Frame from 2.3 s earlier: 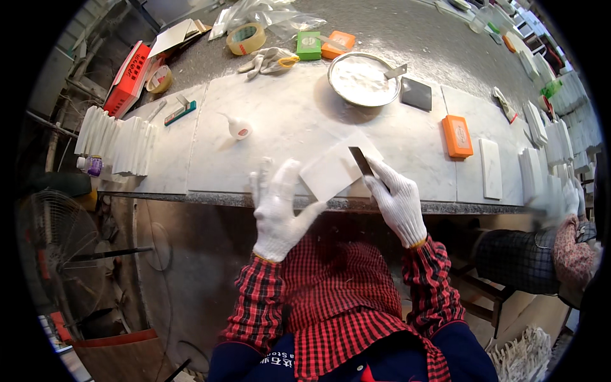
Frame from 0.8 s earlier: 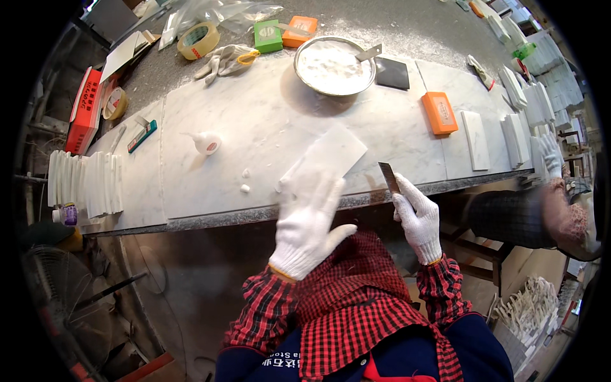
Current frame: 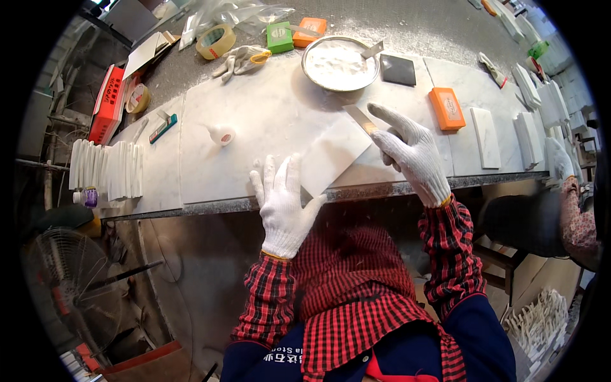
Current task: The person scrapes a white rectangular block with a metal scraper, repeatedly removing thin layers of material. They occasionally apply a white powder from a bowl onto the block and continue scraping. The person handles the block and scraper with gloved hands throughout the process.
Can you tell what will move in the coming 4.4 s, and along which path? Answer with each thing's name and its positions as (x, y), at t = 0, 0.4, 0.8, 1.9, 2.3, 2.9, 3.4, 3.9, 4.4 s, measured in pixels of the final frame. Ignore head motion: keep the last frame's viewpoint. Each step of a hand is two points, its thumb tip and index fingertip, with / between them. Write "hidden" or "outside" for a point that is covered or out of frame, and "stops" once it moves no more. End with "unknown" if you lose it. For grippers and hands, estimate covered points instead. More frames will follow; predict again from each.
white rectangular stone block: (330, 155) (343, 167) (354, 177) (358, 257) (350, 256) (346, 245) (353, 247) (372, 239) (360, 243)
flat metal scraper blade: (361, 119) (355, 98) (350, 81) stops
left hand: (321, 200)/(294, 155) (348, 210)/(309, 168) (362, 220)/(321, 185) (316, 233)/(351, 210) (306, 233)/(340, 212) (296, 233)/(328, 202) (303, 231)/(326, 210) (309, 232)/(329, 211) (341, 238)/(331, 208)
right hand: (375, 134)/(372, 112) (352, 68)/(350, 69) (369, 195)/(362, 188) (376, 239)/(360, 243) (371, 265)/(368, 275) (344, 282)/(361, 234) (367, 283)/(348, 246) (408, 229)/(362, 236) (392, 243)/(346, 247)

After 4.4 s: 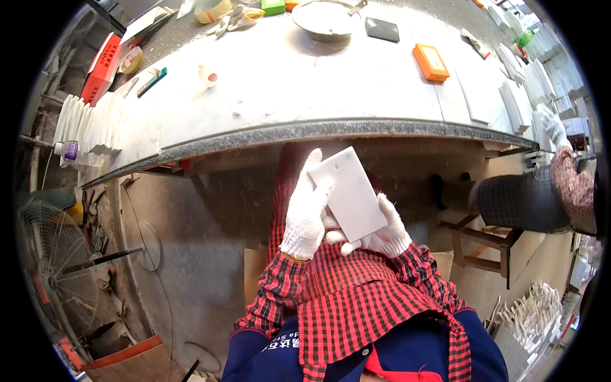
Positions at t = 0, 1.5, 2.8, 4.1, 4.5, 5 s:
white rectangular stone block: (347, 194) (310, 114) (306, 98) stops
flat metal scraper blade: (336, 27) (336, 27) (366, 60) (347, 60) (351, 79) (340, 87)
left hand: (326, 181)/(316, 153) (317, 163)/(281, 114) (319, 83)/(295, 46) (309, 114)/(292, 66) (311, 129)/(295, 81) (319, 85)/(317, 74)
right hand: (384, 190)/(333, 199) (367, 106)/(361, 111) (385, 56)/(378, 58) (368, 56)/(358, 57) (374, 74)/(365, 75) (362, 79)/(352, 82)

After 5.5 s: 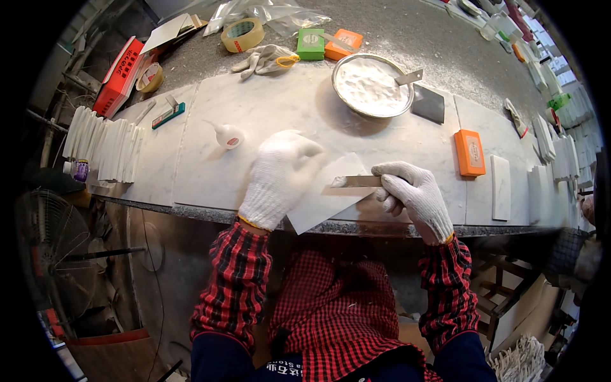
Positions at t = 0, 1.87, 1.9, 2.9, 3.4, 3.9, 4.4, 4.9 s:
flat metal scraper blade: (357, 181) (379, 173) (378, 173) (372, 141) (369, 138) (379, 135) (384, 165) (386, 176)
left hand: (319, 158)/(316, 155) (333, 221)/(310, 180) (334, 221)/(310, 181) (347, 182)/(337, 111) (350, 176)/(336, 114) (357, 176)/(349, 115) (322, 227)/(304, 167) (324, 221)/(308, 172)
right hand: (385, 175)/(374, 172) (408, 174)/(398, 169) (407, 173)/(397, 168) (397, 139)/(387, 136) (395, 135)/(385, 132) (398, 131)/(389, 128) (410, 166)/(401, 160) (410, 187)/(406, 174)

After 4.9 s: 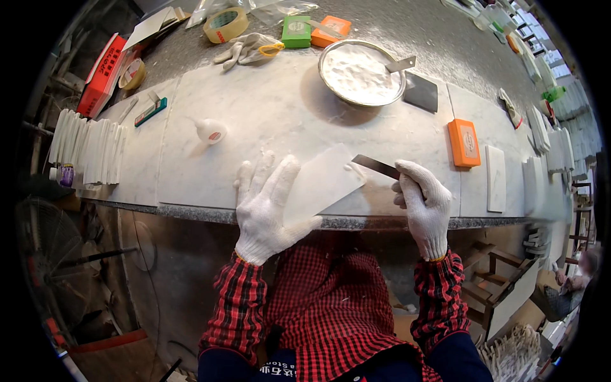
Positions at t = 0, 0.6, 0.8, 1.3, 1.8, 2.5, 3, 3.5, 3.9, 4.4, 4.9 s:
flat metal scraper blade: (376, 167) (374, 185) (372, 182) (363, 189) (356, 176) (354, 175) (356, 168) (354, 184) (352, 169) (399, 154) (402, 142)
left hand: (312, 216)/(294, 166) (314, 214)/(296, 164) (315, 214)/(299, 168) (317, 213)/(302, 169) (318, 213)/(303, 170) (317, 213)/(303, 170) (317, 213)/(303, 170) (318, 212)/(303, 170) (318, 212)/(303, 170) (286, 201)/(256, 167) (225, 136)/(205, 123)
right hand: (402, 178)/(398, 165) (390, 203)/(387, 186) (388, 202)/(384, 185) (374, 216)/(374, 192) (370, 201)/(368, 180) (363, 201)/(363, 180) (369, 192)/(367, 173) (366, 210)/(365, 190) (364, 195)/(359, 173) (411, 175)/(411, 159) (410, 158)/(414, 142)

